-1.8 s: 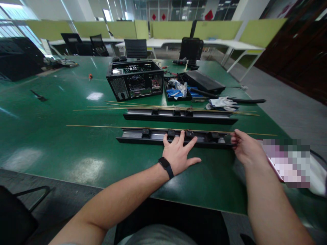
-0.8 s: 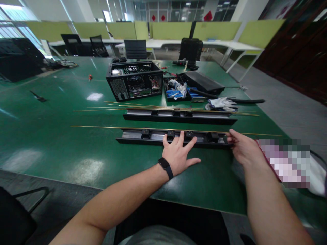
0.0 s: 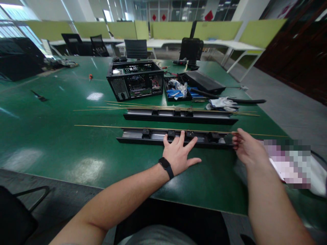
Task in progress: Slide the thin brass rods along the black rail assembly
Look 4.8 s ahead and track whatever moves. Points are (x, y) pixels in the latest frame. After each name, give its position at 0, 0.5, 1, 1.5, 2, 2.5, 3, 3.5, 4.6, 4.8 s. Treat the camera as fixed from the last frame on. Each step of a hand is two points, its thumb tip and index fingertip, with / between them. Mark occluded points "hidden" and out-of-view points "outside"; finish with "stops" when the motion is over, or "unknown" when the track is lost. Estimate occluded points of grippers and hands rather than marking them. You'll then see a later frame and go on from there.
thin brass rod: (180, 130) (181, 130) (185, 131) (186, 130) (186, 131) (190, 130) (190, 131) (190, 131) (184, 131) (183, 131)
right hand: (234, 127)/(234, 133) (227, 129)/(228, 133) (233, 130)/(234, 134) (233, 129)/(232, 133) (227, 129)/(229, 133) (231, 130)/(233, 133) (231, 130)/(231, 133) (228, 128)/(227, 133) (230, 126)/(228, 134) (230, 127)/(229, 134)

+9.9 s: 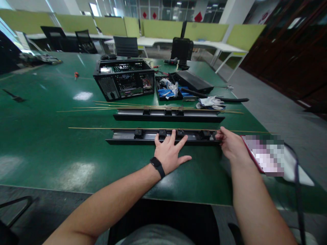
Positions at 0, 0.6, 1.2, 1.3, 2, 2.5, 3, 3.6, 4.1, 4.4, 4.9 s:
thin brass rod: (177, 129) (182, 129) (185, 129) (186, 129) (188, 130) (193, 130) (193, 130) (197, 131) (197, 130) (197, 130) (200, 131)

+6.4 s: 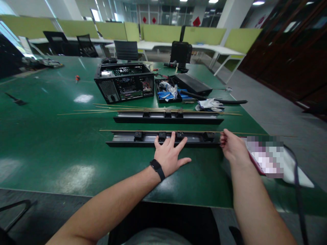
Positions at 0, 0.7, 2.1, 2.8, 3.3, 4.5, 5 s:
thin brass rod: (205, 133) (203, 132) (199, 132) (204, 132) (198, 132) (194, 132) (203, 132)
right hand: (220, 127)/(223, 133) (218, 125)/(218, 132) (214, 125)/(214, 132) (219, 126)/(222, 131) (211, 127)/(215, 132) (219, 127)/(220, 132) (228, 129)/(227, 133)

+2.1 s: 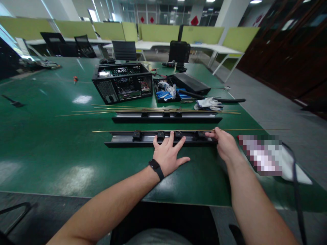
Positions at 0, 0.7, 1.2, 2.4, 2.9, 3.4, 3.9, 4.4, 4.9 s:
thin brass rod: (198, 131) (203, 131) (196, 131) (193, 131) (202, 131) (187, 131) (196, 131) (203, 131) (190, 130)
right hand: (213, 123)/(213, 131) (217, 125)/(220, 130) (210, 126)/(214, 131) (218, 126)/(219, 130) (227, 128)/(226, 132) (209, 126)/(211, 132) (219, 126)/(220, 131) (229, 128)/(229, 132) (213, 128)/(214, 131)

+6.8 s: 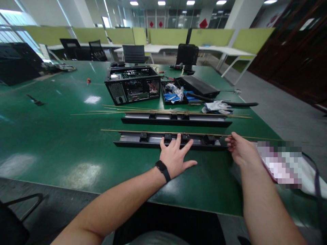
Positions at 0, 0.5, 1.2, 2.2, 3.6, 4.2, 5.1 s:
thin brass rod: (206, 135) (211, 135) (200, 134) (198, 135) (205, 135) (197, 135) (196, 135)
right hand: (229, 132)/(229, 136) (238, 133)/(237, 137) (232, 132)/(233, 136) (228, 130)/(230, 136) (238, 130)/(239, 137) (227, 130)/(229, 136) (228, 130)/(230, 136)

